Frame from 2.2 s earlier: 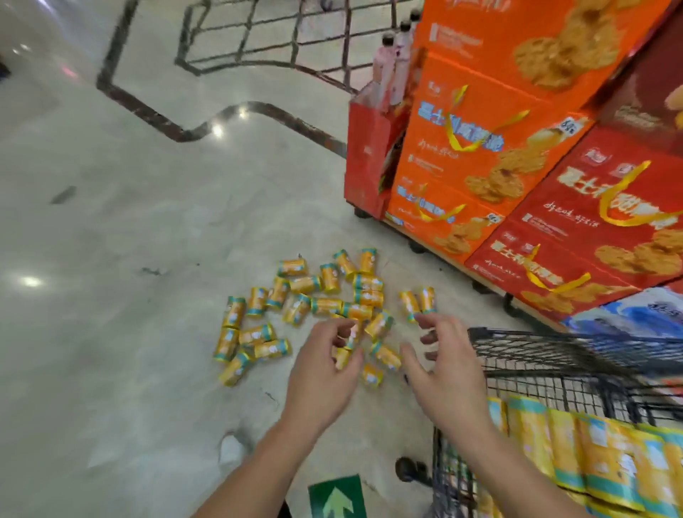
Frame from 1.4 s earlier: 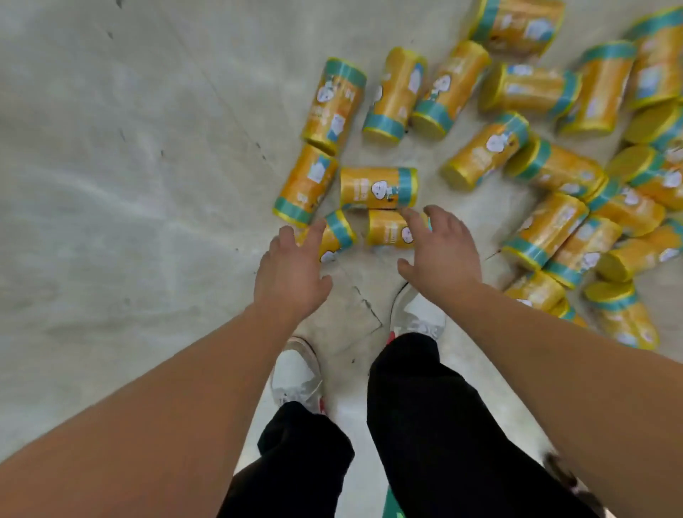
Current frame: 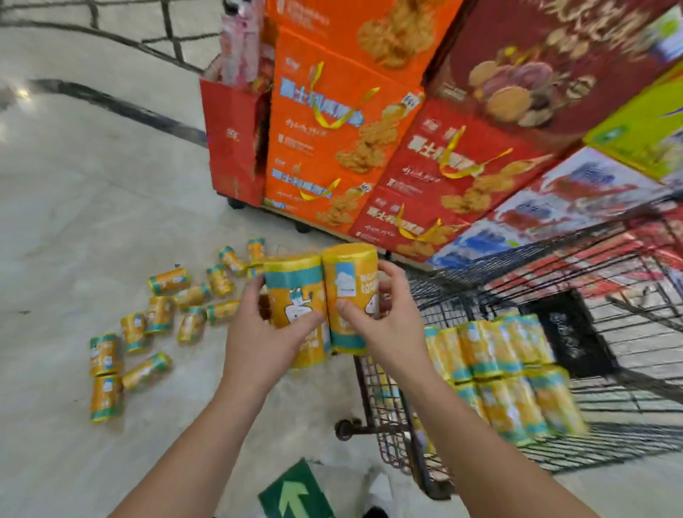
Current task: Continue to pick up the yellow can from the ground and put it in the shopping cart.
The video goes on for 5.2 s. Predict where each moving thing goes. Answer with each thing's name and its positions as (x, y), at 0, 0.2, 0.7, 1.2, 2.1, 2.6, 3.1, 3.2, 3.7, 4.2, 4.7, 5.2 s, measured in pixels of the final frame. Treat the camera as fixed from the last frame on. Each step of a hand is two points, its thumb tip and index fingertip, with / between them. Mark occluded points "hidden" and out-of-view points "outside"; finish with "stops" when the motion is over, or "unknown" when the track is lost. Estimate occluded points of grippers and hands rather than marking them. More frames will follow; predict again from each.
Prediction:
yellow can with teal band: (296, 310) (441, 339) (426, 418) (428, 416) hidden hidden hidden hidden hidden hidden hidden hidden
yellow can with teal band: (351, 296) (476, 331) (483, 409) (489, 419) hidden hidden hidden hidden hidden hidden (512, 410) (512, 410)
yellow can with teal band: (106, 397) (106, 397) (106, 397) (106, 397) (106, 397) (106, 397) (109, 380) (103, 372) (108, 280) (448, 375) (439, 421) (448, 432)
yellow can with teal band: (146, 371) (146, 371) (146, 371) (146, 371) (146, 371) (146, 371) (138, 359) (134, 349) (180, 280) (496, 382) (474, 423) (475, 424)
left hand: (321, 313)/(281, 273) (464, 348)/(437, 318) (442, 424)/(419, 410) (447, 421)/(406, 401) outside (105, 388)/(80, 383) (118, 381)/(92, 375) (114, 370)/(84, 364) (128, 276)/(82, 245) (479, 385)/(432, 339) (465, 428)/(440, 410) (468, 406)/(441, 385)
right hand: (336, 306)/(364, 265) (473, 335)/(491, 304) (482, 400)/(500, 376) (484, 395)/(501, 366) (64, 365)/(79, 338) (137, 371)/(125, 354) (140, 370)/(138, 346) (129, 361)/(134, 335) (150, 288)/(194, 248) (486, 387)/(511, 353) (469, 418)/(487, 401) (474, 394)/(483, 378)

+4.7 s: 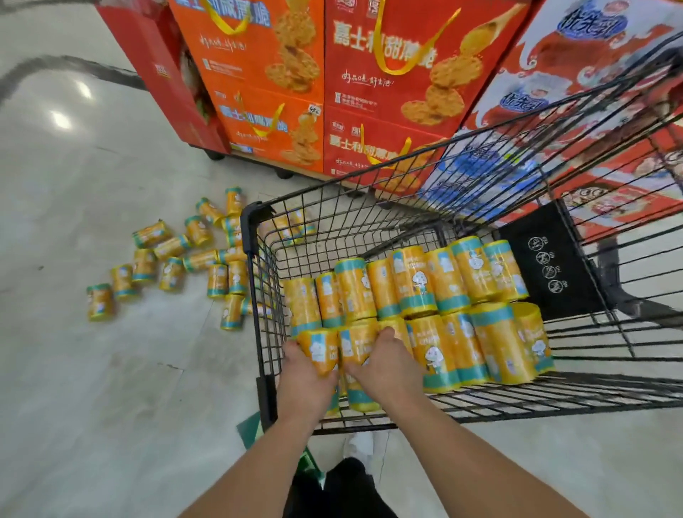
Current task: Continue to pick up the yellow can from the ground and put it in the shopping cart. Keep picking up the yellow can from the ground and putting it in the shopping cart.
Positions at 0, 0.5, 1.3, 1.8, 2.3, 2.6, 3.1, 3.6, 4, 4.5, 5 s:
yellow can with teal band: (320, 361) (310, 371) hidden hidden hidden hidden hidden (303, 371) (303, 371) (303, 371) hidden
yellow can with teal band: (360, 363) (345, 364) hidden hidden hidden hidden hidden (344, 362) (344, 362) (344, 362) hidden
yellow can with teal band: (232, 312) (232, 312) (232, 312) (232, 312) (220, 309) (164, 272) (67, 142) (307, 264) (296, 283) hidden hidden
yellow can with teal band: (257, 308) (257, 308) (257, 308) (257, 308) (244, 304) (188, 269) (104, 122) (368, 272) (329, 289) (318, 290) hidden
left hand: (340, 368)/(307, 347) (319, 341)/(298, 318) (78, 268)/(74, 260) (222, 315)/(214, 309) (225, 317)/(215, 306) (168, 280)/(156, 264) (64, 161)/(48, 118) (335, 280)/(300, 264) (312, 295)/(271, 263) (303, 270)/(298, 261) (105, 151)/(102, 141)
right hand: (342, 357)/(379, 339) (336, 328)/(363, 311) (129, 270)/(154, 257) (244, 316)/(252, 296) (240, 315)/(252, 300) (176, 280)/(199, 265) (105, 142)/(144, 108) (351, 278)/(395, 261) (319, 287)/(344, 286) (321, 274)/(330, 265) (140, 145)/(151, 134)

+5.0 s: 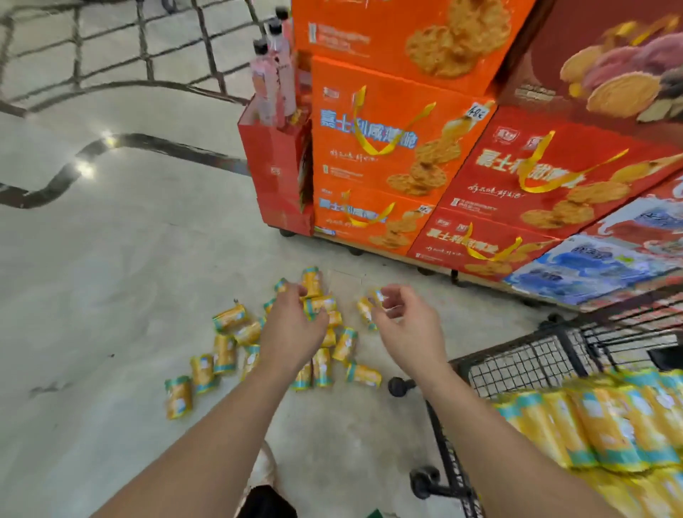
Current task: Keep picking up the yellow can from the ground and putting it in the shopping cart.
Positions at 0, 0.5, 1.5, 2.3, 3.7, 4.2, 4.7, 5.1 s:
yellow can with teal band: (302, 374) (302, 374) (287, 328) (579, 427) hidden hidden hidden hidden
yellow can with teal band: (322, 367) (322, 367) (317, 329) outside hidden hidden hidden hidden
yellow can with teal band: (364, 375) (364, 375) (364, 375) (364, 375) (364, 375) (364, 375) (354, 373) (337, 351)
left hand: (323, 308)/(308, 292) (289, 361)/(277, 347) (297, 332)/(278, 299) (636, 447)/(552, 381) (277, 386)/(262, 362) (285, 370)/(283, 348) (284, 357)/(288, 336) (294, 349)/(280, 325)
right hand: (371, 308)/(378, 295) (310, 361)/(320, 344) (302, 329)/(328, 304) outside (337, 375)/(350, 346) (342, 382)/(354, 361) (353, 383)/(357, 363) (323, 354)/(346, 341)

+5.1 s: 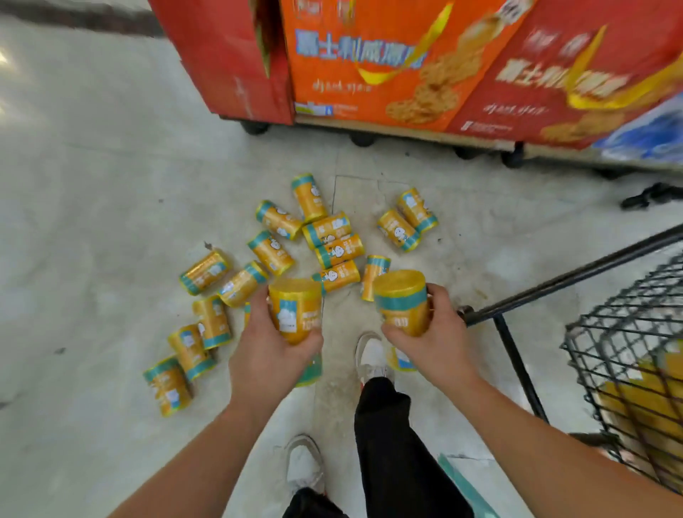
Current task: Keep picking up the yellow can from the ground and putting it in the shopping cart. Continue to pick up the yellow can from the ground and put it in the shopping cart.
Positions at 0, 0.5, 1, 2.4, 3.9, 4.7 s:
yellow can with teal band: (296, 324) hidden outside hidden hidden hidden
yellow can with teal band: (402, 314) hidden outside hidden hidden hidden
yellow can with teal band: (337, 277) (337, 277) (337, 277) (337, 277) (404, 273) hidden
yellow can with teal band: (374, 277) (374, 277) (374, 277) (374, 277) (504, 275) hidden

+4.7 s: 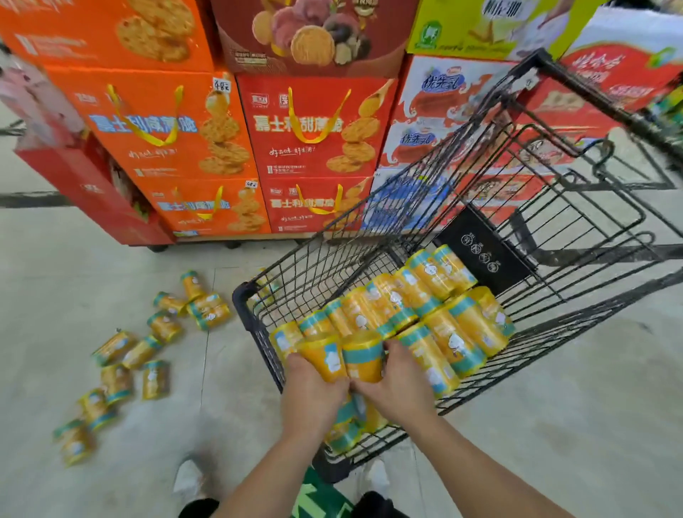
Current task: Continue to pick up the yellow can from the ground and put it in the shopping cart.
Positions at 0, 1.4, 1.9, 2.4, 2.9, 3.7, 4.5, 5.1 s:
yellow can with teal band: (154, 379) (154, 379) (154, 379) (154, 372) (89, 304) (294, 295) (315, 333) hidden
yellow can with teal band: (213, 316) (213, 316) (213, 316) (209, 325) (129, 284) (336, 283) (340, 321) hidden
left hand: (346, 374)/(311, 357) (26, 327)/(17, 318) (135, 370)/(119, 365) (161, 375)/(146, 373) (108, 306)/(88, 297) (319, 291)/(289, 281) (299, 300)/(285, 295) outside
right hand: (344, 376)/(375, 352) (92, 309)/(108, 287) (188, 330)/(188, 310) (215, 331)/(208, 317) (119, 296)/(136, 271) (316, 285)/(344, 265) (321, 295)/(334, 283) (4, 300)/(22, 279)

